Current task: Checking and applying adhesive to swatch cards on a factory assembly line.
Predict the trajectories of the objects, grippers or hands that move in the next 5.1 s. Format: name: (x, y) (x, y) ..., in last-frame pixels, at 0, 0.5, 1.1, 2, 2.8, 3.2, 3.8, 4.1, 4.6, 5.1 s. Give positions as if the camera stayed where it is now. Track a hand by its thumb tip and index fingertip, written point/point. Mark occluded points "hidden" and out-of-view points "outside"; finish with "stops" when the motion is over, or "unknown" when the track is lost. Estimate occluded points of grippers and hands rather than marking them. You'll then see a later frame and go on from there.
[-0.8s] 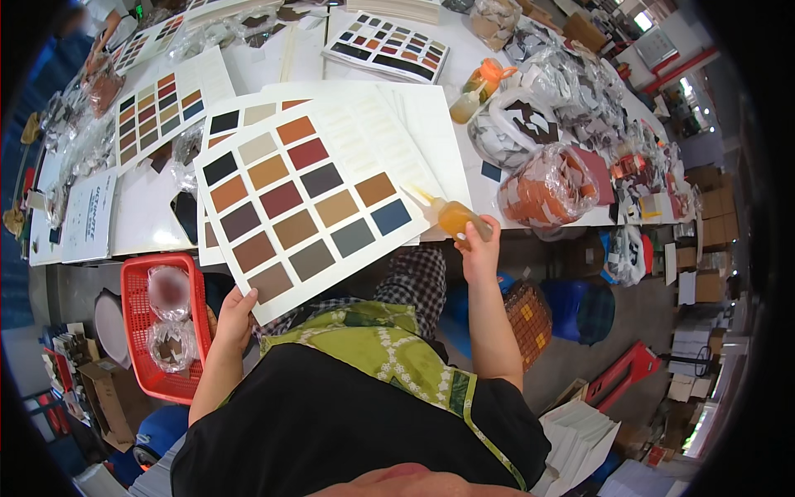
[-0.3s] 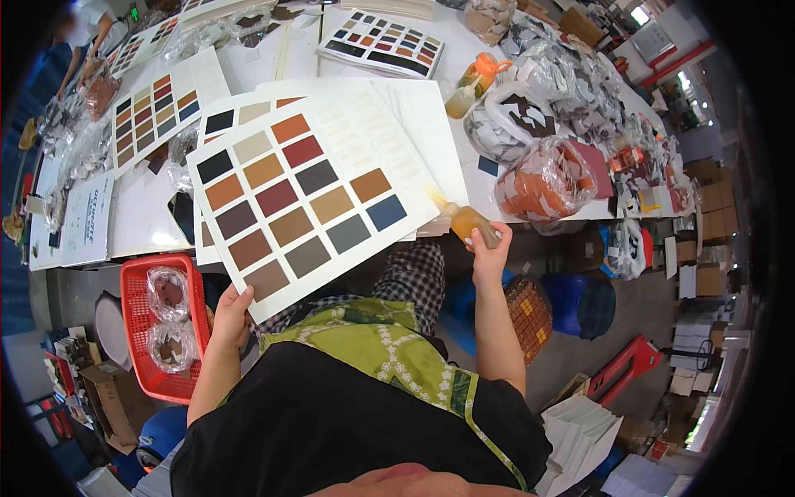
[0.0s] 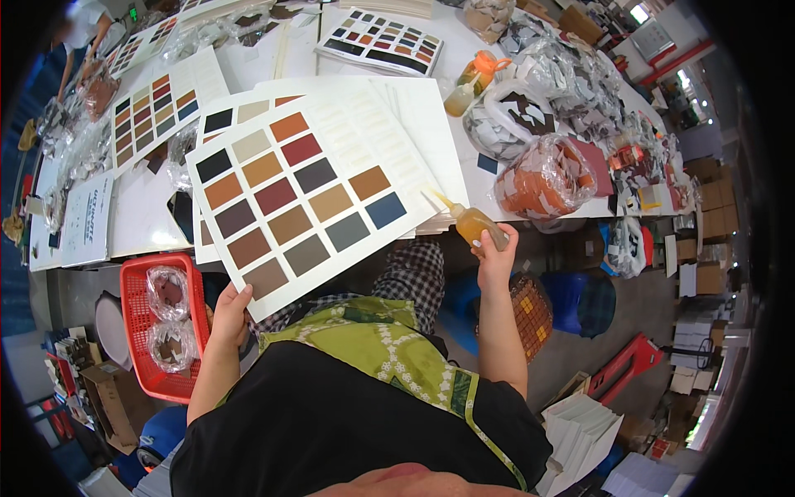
white color swatch card: (312, 193) (312, 193) (313, 192) (292, 159) (305, 7) (303, 29) (298, 36) (295, 42) stops
white color swatch card: (251, 109) (251, 109) (251, 109) (251, 109) (251, 109) (251, 109) (251, 109) (267, 152) (243, 183) (247, 191)
amber glue squeeze bottle: (475, 226) (468, 234) (475, 231) (462, 187) (460, 166) (462, 175) (457, 170) (451, 165) (437, 160) (430, 159)
left hand: (249, 287)/(255, 275) (248, 288)/(254, 274) (243, 283)/(249, 269) (235, 240)/(239, 226) (271, 42)/(276, 38) (280, 50)/(286, 48) (239, 82)/(233, 74) (217, 245)/(191, 227) (224, 264)/(196, 237) (224, 265)/(189, 236)
right hand: (485, 232)/(496, 226) (481, 238)/(491, 231) (485, 234)/(495, 228) (479, 195)/(471, 184) (477, 175)/(462, 159) (479, 182)/(465, 166) (474, 177)/(459, 163) (470, 172)/(459, 160) (455, 167)/(454, 158) (450, 166)/(449, 159)

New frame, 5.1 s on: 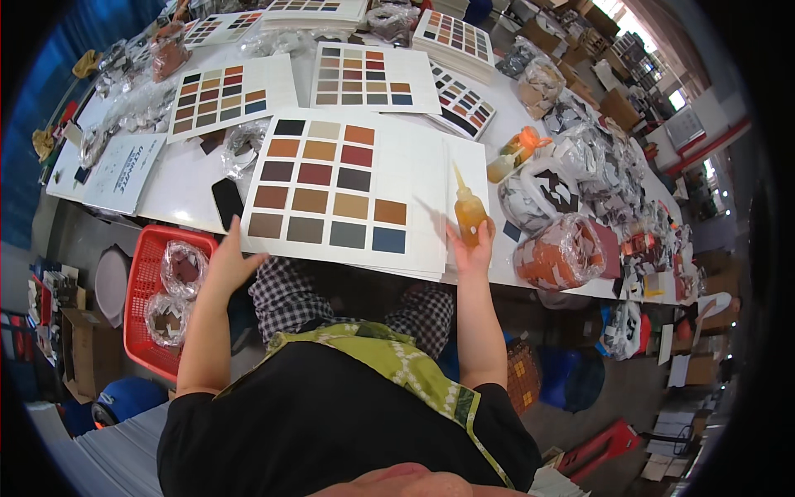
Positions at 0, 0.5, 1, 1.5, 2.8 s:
white color swatch card: (349, 189) (349, 190) (376, 218) (369, 215) hidden
amber glue squeeze bottle: (470, 214) (481, 209) (464, 198) (446, 176) (442, 183)
left hand: (263, 256)/(237, 218) (248, 249)/(231, 222) (325, 300)/(328, 288) (326, 306)/(331, 288) unknown
right hand: (486, 223)/(486, 217) (495, 219)/(500, 214) (467, 204)/(485, 197) (449, 180)/(464, 175) (447, 191)/(462, 186)

